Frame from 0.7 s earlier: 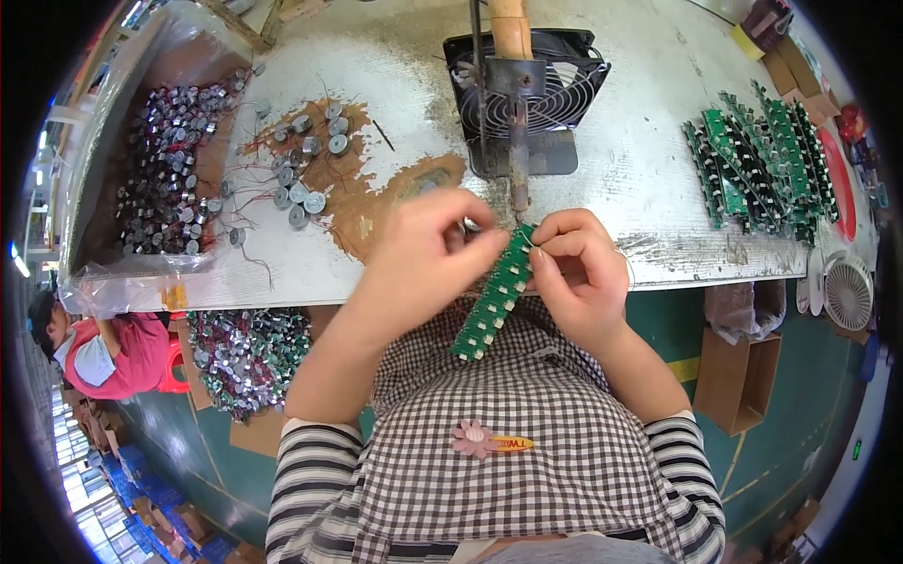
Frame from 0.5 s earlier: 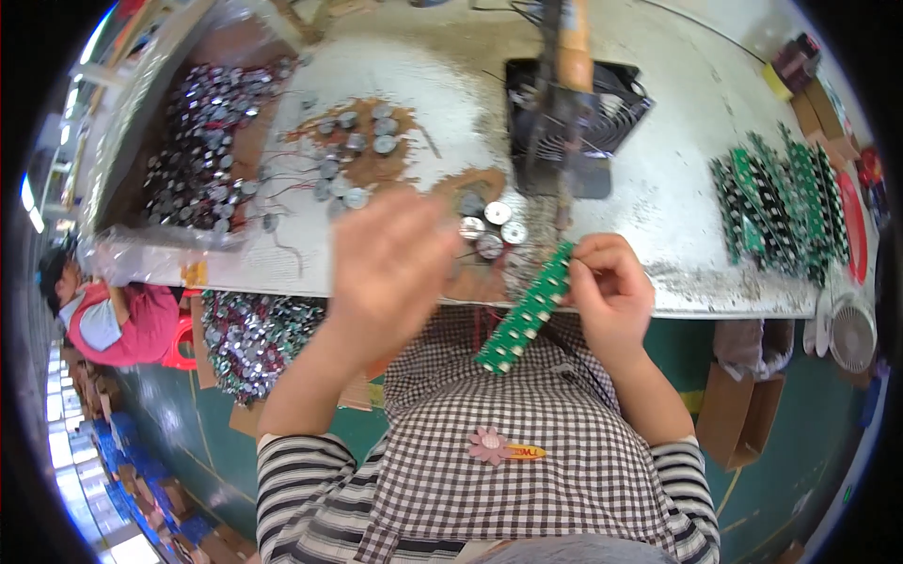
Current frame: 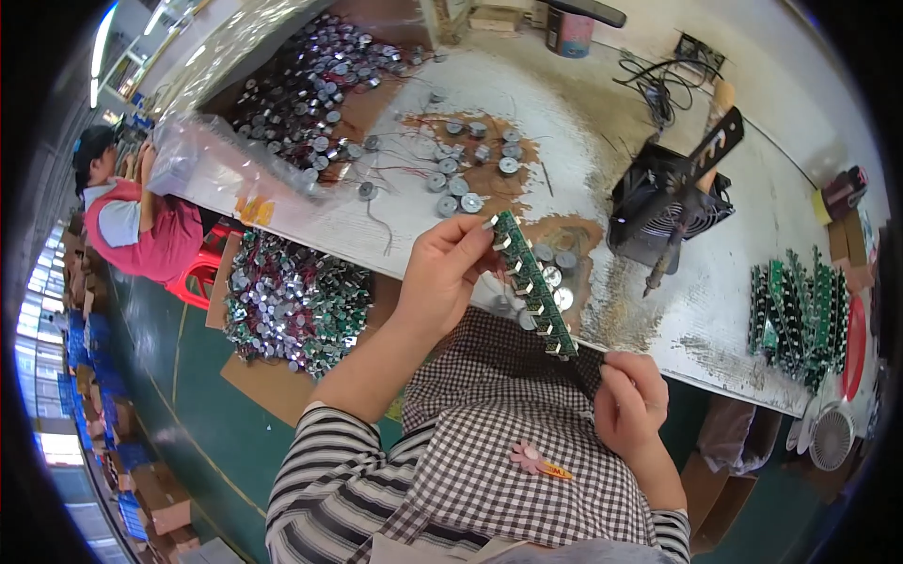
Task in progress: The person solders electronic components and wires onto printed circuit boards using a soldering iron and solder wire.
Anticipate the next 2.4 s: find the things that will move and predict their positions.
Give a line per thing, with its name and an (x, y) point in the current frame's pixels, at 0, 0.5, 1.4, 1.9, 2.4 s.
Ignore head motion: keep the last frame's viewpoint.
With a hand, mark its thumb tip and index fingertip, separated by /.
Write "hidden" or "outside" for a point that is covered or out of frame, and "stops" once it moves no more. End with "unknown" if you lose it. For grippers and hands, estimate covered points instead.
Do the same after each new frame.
green circuit board strip with wired round components: (533, 286) (534, 280) (528, 260) stops
left hand: (482, 229)/(496, 225) (519, 241)/(529, 258) (508, 230)/(517, 241) (518, 238)/(537, 257) (517, 237)/(527, 248)
right hand: (605, 374)/(605, 367) (552, 282)/(548, 261) (543, 267)/(541, 264) (538, 262)/(550, 272) (539, 289)/(542, 290)

